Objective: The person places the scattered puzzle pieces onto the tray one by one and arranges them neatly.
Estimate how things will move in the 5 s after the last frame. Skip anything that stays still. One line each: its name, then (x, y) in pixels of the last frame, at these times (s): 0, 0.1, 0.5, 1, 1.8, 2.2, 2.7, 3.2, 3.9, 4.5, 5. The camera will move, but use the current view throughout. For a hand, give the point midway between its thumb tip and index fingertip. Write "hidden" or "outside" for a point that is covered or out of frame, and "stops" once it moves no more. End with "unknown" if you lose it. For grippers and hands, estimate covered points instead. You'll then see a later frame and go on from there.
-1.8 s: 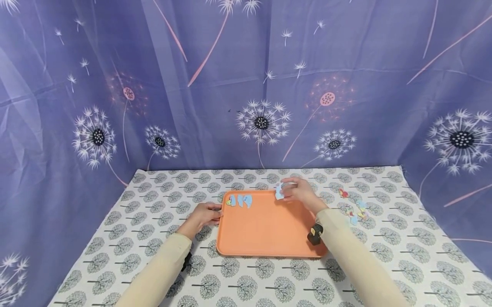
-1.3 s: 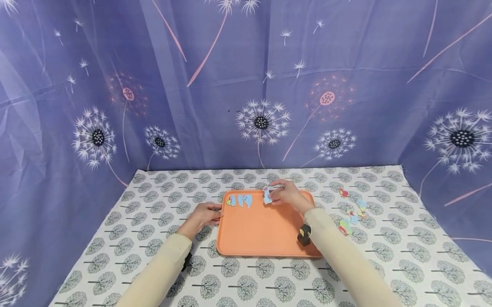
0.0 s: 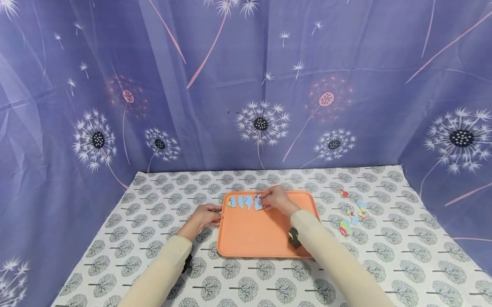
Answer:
right hand: (262, 201) (262, 202) (262, 202) (263, 202) (283, 185) (305, 177) (332, 179) (347, 184) (346, 190) stops

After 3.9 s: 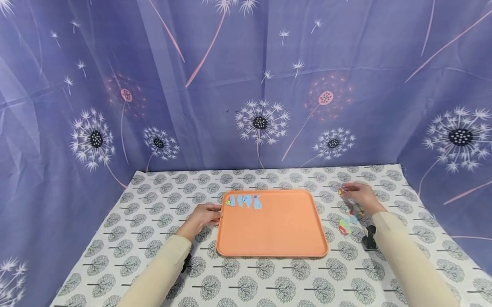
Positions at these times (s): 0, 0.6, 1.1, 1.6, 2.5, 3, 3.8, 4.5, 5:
red puzzle piece: (343, 191) (343, 192) (341, 192) (329, 186) (300, 185) (286, 187) (270, 196) (266, 198) (267, 199)
right hand: (345, 189) (344, 191) (344, 188) (334, 183) (305, 182) (290, 184) (273, 193) stops

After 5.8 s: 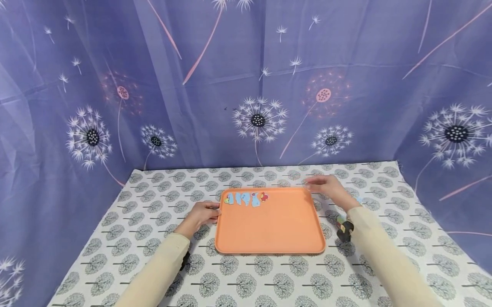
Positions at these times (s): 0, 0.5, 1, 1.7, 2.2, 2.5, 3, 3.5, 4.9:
multicolored puzzle piece with blue tip: hidden (349, 212) (349, 212) (349, 211) (343, 209) (342, 208) (335, 201) (309, 191) (277, 198)
right hand: (309, 183) (338, 190) (352, 201) (350, 209) (348, 208) (347, 207) (339, 197) (314, 187) (282, 194)

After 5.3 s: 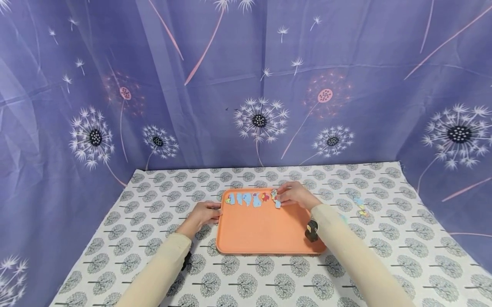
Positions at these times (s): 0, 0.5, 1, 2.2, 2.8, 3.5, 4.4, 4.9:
blue and yellow puzzle piece: (361, 206) (361, 206) (361, 206) (361, 206) (360, 207) (359, 206) (333, 192) (309, 189)
right hand: (281, 196) (280, 196) (289, 189) (358, 192) (364, 203) (363, 203) (337, 187) (315, 183)

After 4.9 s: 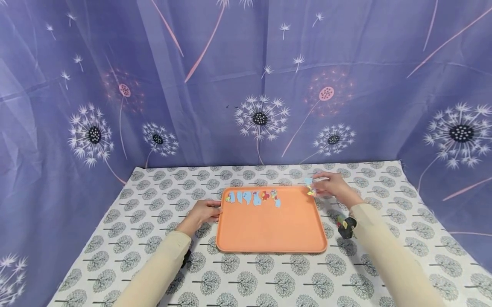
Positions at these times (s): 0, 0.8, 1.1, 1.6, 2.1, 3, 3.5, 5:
blue and yellow puzzle piece: (310, 188) (286, 196) stops
green and red puzzle piece: (341, 219) (341, 219) (341, 219) (341, 219) (341, 219) (341, 219) (342, 221) (327, 198)
right hand: (315, 182) (291, 193) (291, 194) (290, 195) (293, 190) (335, 197) (344, 216) (335, 196)

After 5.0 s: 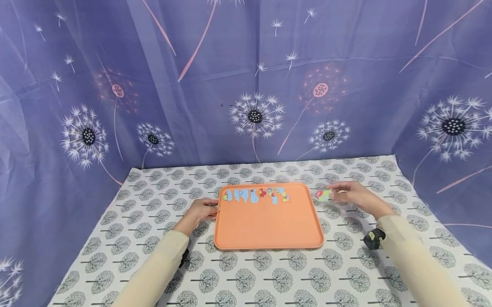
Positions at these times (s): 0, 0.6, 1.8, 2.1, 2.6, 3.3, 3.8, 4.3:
green and red puzzle piece: (323, 194) (316, 186) (302, 182) (298, 184) (296, 190) (295, 193) stops
right hand: (331, 192) (323, 185) (309, 181) (304, 182) (303, 188) (301, 192) (302, 189) (312, 175)

